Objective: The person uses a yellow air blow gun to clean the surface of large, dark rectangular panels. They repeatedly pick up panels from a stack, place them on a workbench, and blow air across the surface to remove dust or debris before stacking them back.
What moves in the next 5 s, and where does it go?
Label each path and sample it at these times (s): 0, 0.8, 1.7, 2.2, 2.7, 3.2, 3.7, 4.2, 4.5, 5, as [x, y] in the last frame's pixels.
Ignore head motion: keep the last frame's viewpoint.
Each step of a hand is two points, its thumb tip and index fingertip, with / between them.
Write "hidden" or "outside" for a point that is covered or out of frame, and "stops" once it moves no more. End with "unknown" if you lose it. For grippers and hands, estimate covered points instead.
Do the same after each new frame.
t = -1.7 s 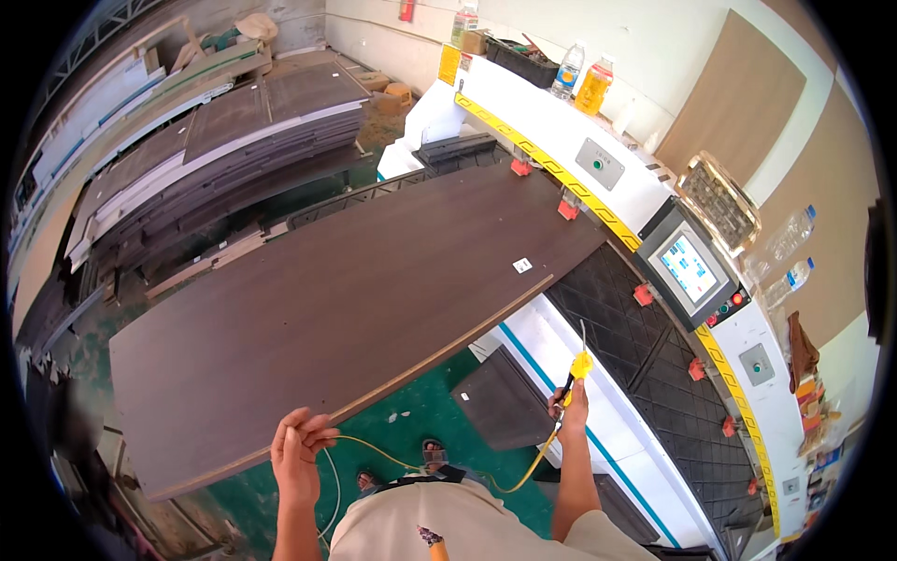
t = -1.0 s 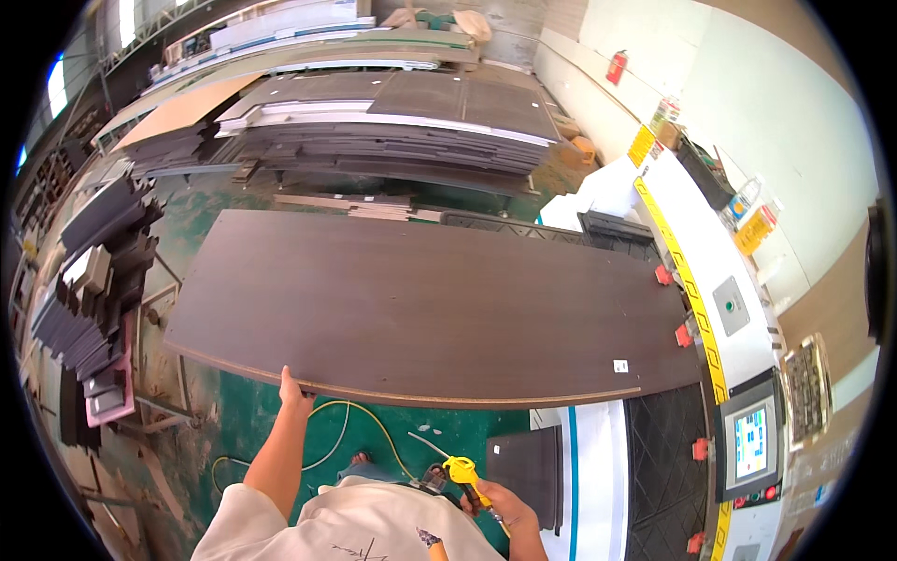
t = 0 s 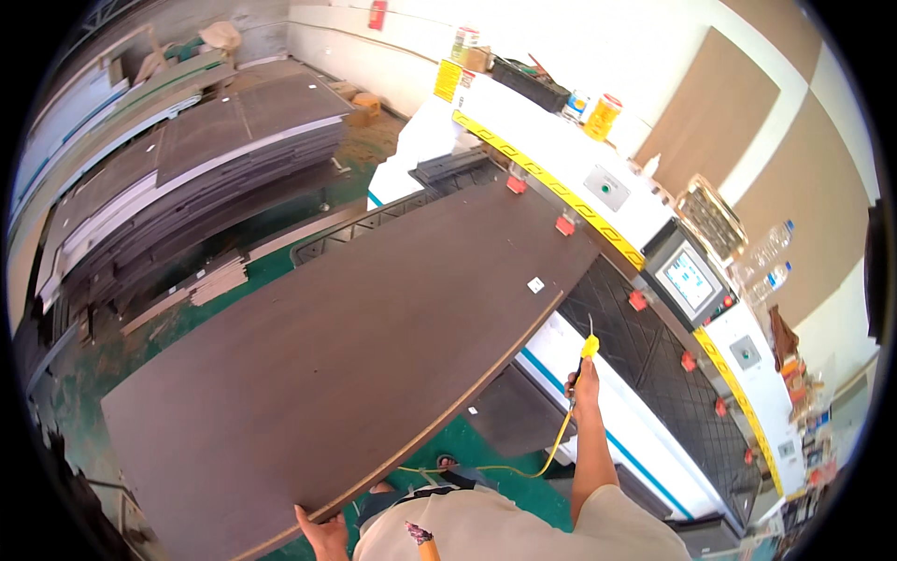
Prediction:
large dark brown panel: [357, 358] [370, 325] [383, 346] [385, 342] [395, 306] [365, 304] [308, 324] [301, 320] [293, 327] [334, 375]
yellow air blow gun with hose: [589, 349] [421, 413] [585, 277] [576, 268] [601, 334] [555, 255] [427, 230] [429, 229] [442, 256] [541, 350]
left hand: [295, 505]/[308, 495] [242, 488]/[266, 485] [190, 442]/[175, 438] [192, 445]/[181, 445] [194, 428]/[180, 424] [182, 420]/[191, 424] [206, 409]/[217, 413] [237, 404]/[245, 406] [224, 418]/[231, 418] [224, 409]/[234, 409]
right hand: [589, 357]/[576, 363] [438, 415]/[450, 432] [586, 276]/[577, 287] [577, 267]/[567, 278] [601, 331]/[587, 341] [547, 257]/[541, 265] [426, 237]/[431, 230] [427, 237]/[441, 241] [440, 263]/[452, 271] [531, 358]/[543, 369]

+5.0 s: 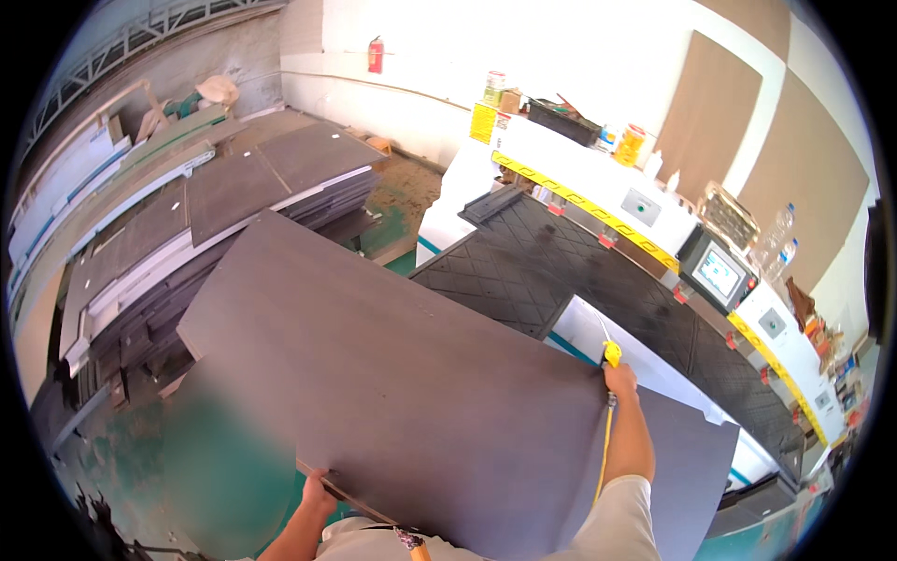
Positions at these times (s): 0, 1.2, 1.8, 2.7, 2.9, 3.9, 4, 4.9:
large dark brown panel: [442, 414] [564, 455] [538, 395] [505, 345] [507, 335] [505, 336] [508, 334] [508, 346]
yellow air blow gun with hose: [612, 355] [665, 545] outside [519, 555] [507, 543] [490, 534] stops
left hand: [325, 468]/[335, 466] [459, 434]/[460, 434] [516, 332]/[519, 311] [496, 276]/[506, 263] [497, 271]/[507, 259] [500, 268]/[510, 257] [500, 270]/[510, 259] [520, 281]/[535, 274]
right hand: [607, 363]/[616, 371] [658, 548]/[654, 558] outside [506, 547]/[497, 551] [499, 534]/[487, 538] [483, 526]/[471, 526] [481, 527]/[469, 528] [486, 520]/[472, 529]

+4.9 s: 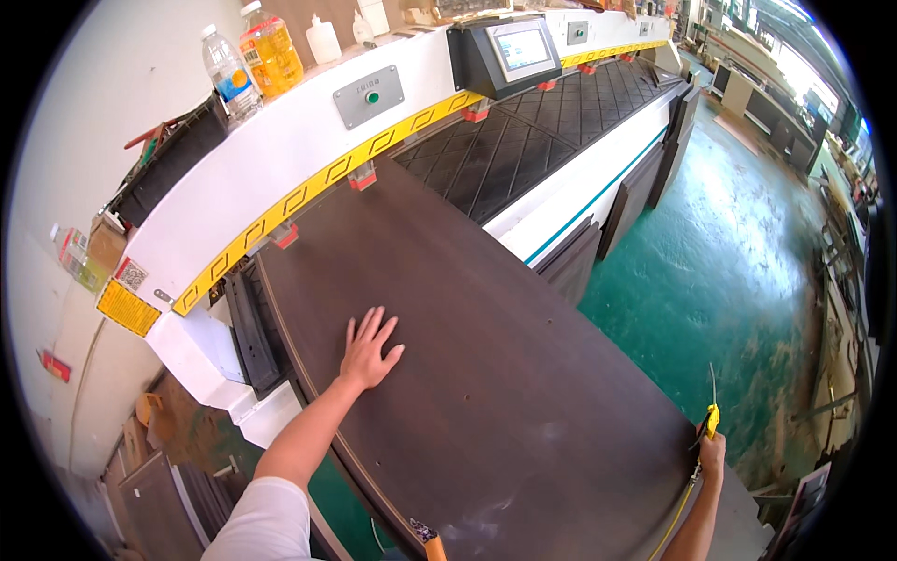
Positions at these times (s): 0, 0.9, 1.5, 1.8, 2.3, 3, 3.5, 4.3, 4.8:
large dark brown panel: [505, 393] [465, 374] [568, 430] stops
yellow air blow gun with hose: [712, 419] [461, 211] [430, 162] [464, 331] [471, 482] outside outside outside outside
left hand: [400, 348]/[391, 318] [403, 317]/[401, 289] [407, 322]/[406, 293] [403, 320]/[402, 290] [402, 308]/[399, 282] [431, 451]/[428, 425] [462, 492]/[453, 467] [465, 502]/[456, 479] [472, 504]/[458, 479]
right hand: [702, 426]/[703, 437] [457, 226]/[461, 231] [417, 185]/[420, 191] [455, 356]/[439, 344] [463, 511]/[440, 492] outside outside outside outside

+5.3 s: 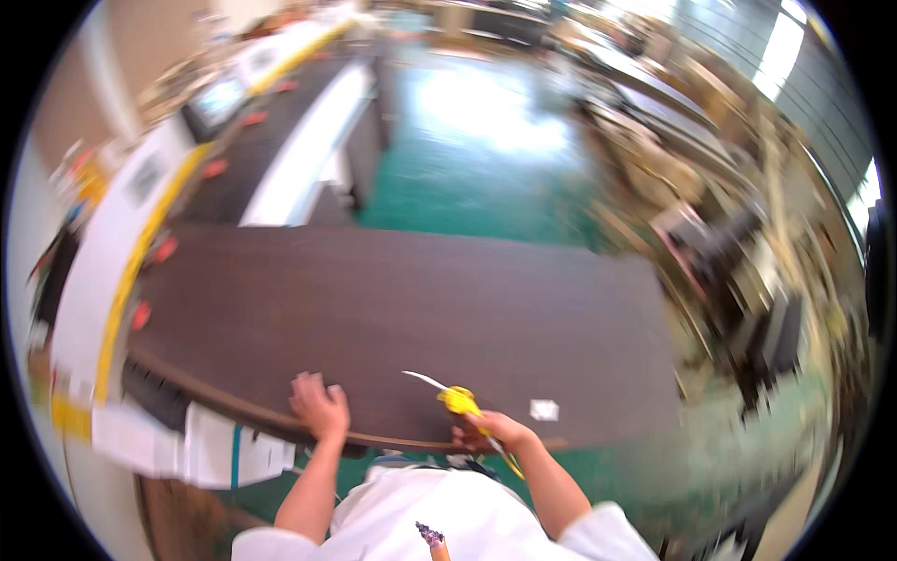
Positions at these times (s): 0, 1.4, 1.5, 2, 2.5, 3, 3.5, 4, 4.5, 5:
yellow air blow gun with hose: [460, 403] [461, 407] [459, 406] [450, 410] [459, 406] [466, 405] [410, 430] [337, 347] [159, 328] [168, 287]
left hand: [334, 390]/[316, 375] [336, 384]/[316, 372] [334, 385]/[317, 373] [327, 388]/[305, 374] [335, 383]/[310, 373] [307, 375]/[288, 358] [214, 350]/[203, 342] [210, 351]/[197, 344] [216, 360]/[200, 348] [213, 358]/[199, 346]
right hand: [470, 414]/[459, 420] [468, 421]/[462, 426] [466, 420]/[458, 424] [455, 425]/[453, 433] [468, 422]/[452, 422] [477, 421]/[481, 426] [411, 449]/[412, 446] [336, 370]/[339, 365] [163, 339]/[171, 339] [168, 301]/[176, 298]

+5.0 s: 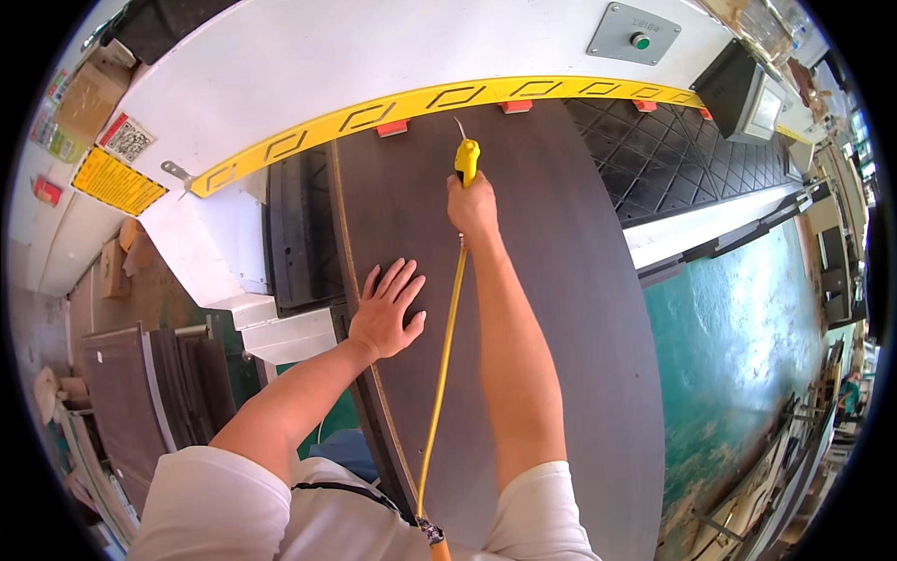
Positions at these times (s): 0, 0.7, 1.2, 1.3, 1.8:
yellow air blow gun with hose: [467, 160] [572, 174] [613, 435] [532, 514] outside
left hand: [418, 315]/[418, 278] [418, 312]/[418, 277] [417, 307]/[418, 271] [415, 303]/[417, 268] [410, 268]/[412, 239]
right hand: [446, 177]/[458, 181] [549, 188]/[551, 194] [583, 454]/[580, 450] [535, 528]/[534, 519] outside

